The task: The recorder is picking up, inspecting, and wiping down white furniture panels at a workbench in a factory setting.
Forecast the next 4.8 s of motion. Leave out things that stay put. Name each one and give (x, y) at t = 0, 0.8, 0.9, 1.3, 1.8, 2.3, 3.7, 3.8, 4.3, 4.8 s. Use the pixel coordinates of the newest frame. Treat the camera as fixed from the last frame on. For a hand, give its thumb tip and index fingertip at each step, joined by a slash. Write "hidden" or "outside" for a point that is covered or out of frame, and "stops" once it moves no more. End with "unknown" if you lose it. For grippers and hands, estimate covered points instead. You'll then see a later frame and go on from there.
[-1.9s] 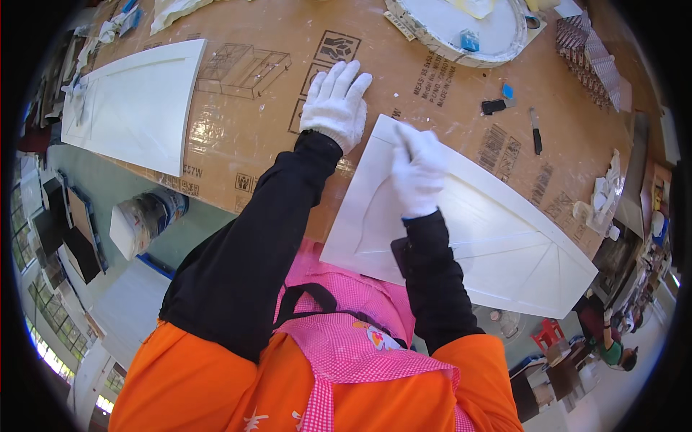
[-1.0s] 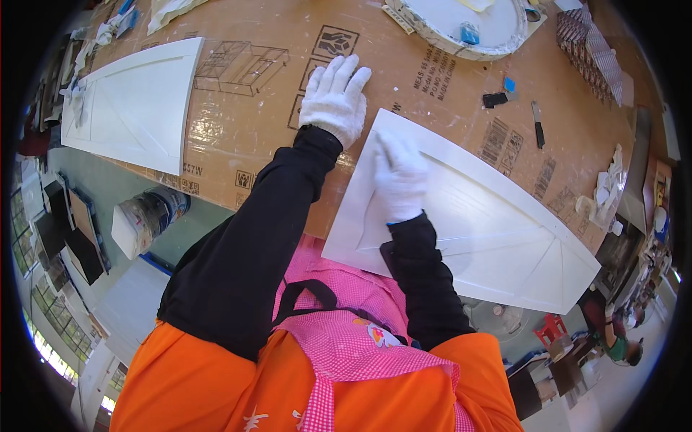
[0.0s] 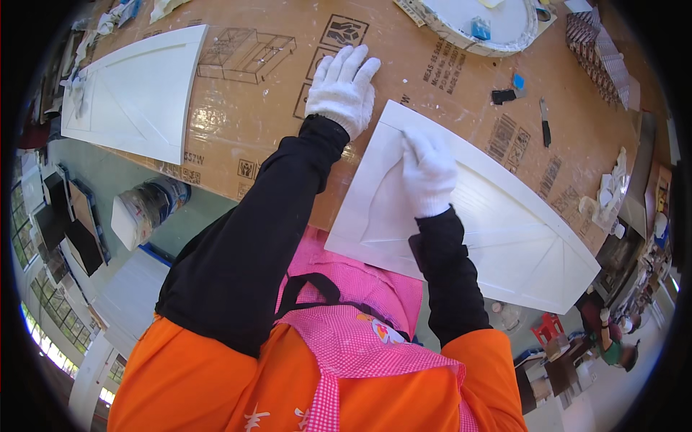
right hand: (409, 147)/(408, 131) (383, 165)/(375, 153) (390, 153)/(384, 139) (399, 170)/(389, 157) (382, 205)/(374, 194) stops

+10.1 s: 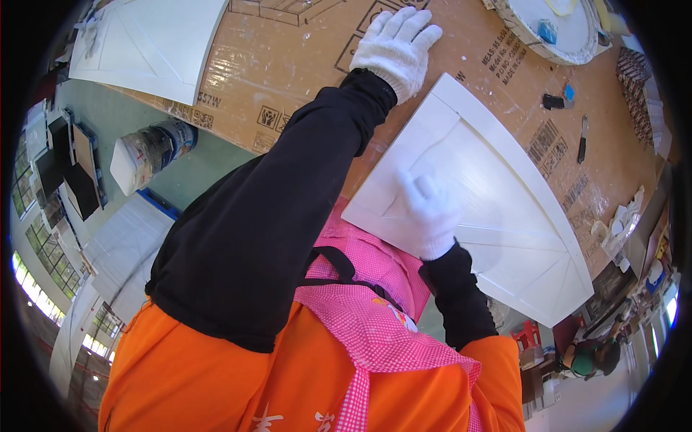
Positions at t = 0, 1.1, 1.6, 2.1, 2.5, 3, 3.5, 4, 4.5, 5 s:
left hand: (420, 49)/(435, 29) (419, 49)/(436, 28) (412, 46)/(433, 26) (409, 45)/(429, 25) (412, 46)/(433, 27) (416, 50)/(435, 28) (421, 43)/(434, 26) (437, 62)/(437, 38) (418, 116)/(433, 83) (408, 106)/(430, 85)
right hand: (411, 189)/(403, 173) (468, 131)/(473, 117) (530, 189)/(537, 181) (508, 153)/(518, 145) (519, 151)/(527, 140) (496, 112)/(498, 99) (393, 169)/(378, 153) (371, 210)/(353, 194) (416, 186)/(402, 167) (449, 143)/(439, 116)

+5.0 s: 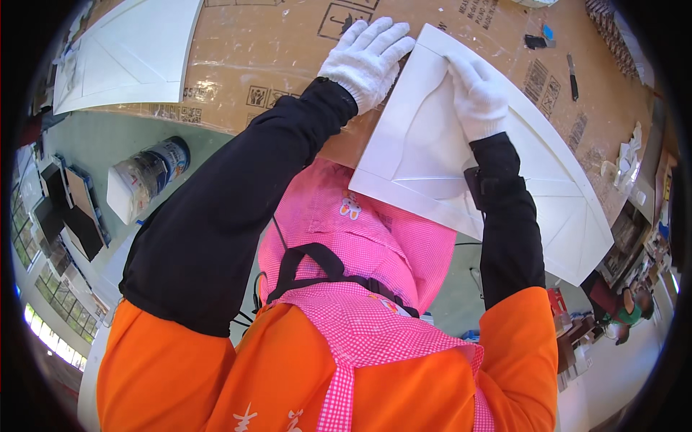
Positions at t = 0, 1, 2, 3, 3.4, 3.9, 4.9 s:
left hand: (393, 65)/(410, 40) (401, 73)/(403, 36) (407, 81)/(403, 36) (406, 80)/(404, 35) (404, 79)/(402, 35) (399, 76)/(402, 35) (393, 69)/(397, 31)
right hand: (441, 97)/(425, 72) (411, 143)/(403, 125) (357, 189)/(350, 172) (368, 185)/(367, 163) (407, 202)/(410, 182) (422, 209)/(425, 192) (504, 242)/(510, 234)

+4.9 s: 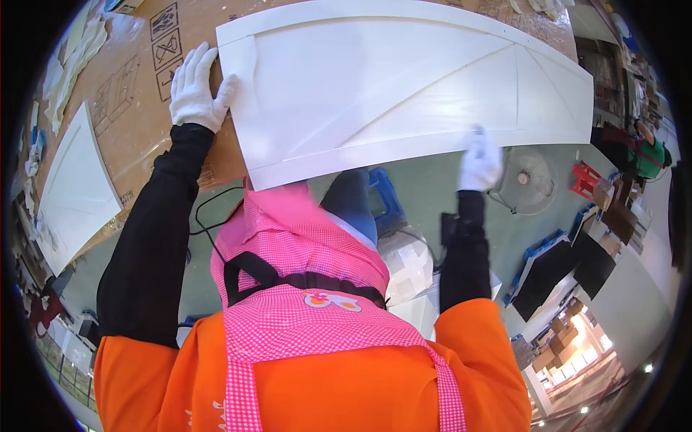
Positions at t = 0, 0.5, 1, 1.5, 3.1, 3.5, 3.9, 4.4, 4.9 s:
left hand: (232, 77)/(212, 50) (223, 78)/(204, 51) (230, 66)/(193, 55) (242, 62)/(205, 49) (231, 78)/(195, 63) (227, 80)/(193, 65) (237, 72)/(204, 55) (228, 79)/(196, 62) (221, 79)/(187, 64)
right hand: (467, 143)/(468, 131) (502, 135)/(505, 124) (533, 142)/(533, 137) (349, 136)/(335, 122) (490, 41)/(492, 31) (442, 44)/(432, 28) (451, 38)/(448, 21) (528, 54)/(529, 48) (516, 84)/(510, 68)

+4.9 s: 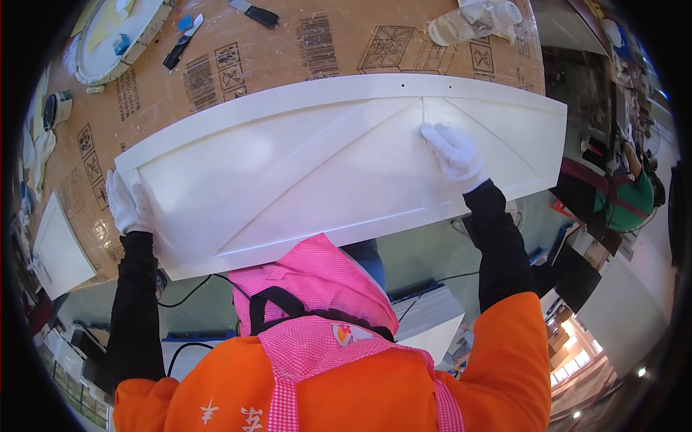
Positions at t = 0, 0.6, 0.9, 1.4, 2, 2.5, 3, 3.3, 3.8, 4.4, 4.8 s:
left hand: (139, 184)/(114, 171) (374, 88)/(349, 55) (362, 87)/(341, 58) (366, 84)/(344, 56) (368, 89)/(347, 59) (364, 92)/(343, 64) (366, 94)/(346, 64) (368, 94)/(348, 64) (364, 94)/(347, 63) (350, 96)/(336, 64) (336, 99)/(323, 67)
right hand: (438, 147)/(427, 131) (439, 113)/(431, 96) (431, 204)/(414, 204) (443, 194)/(426, 197) (439, 107)/(438, 90) (438, 112)/(439, 98) (417, 93)/(431, 80) (505, 99)/(509, 87) (520, 96)/(523, 87) (510, 110)/(509, 100) (555, 102)/(555, 97)

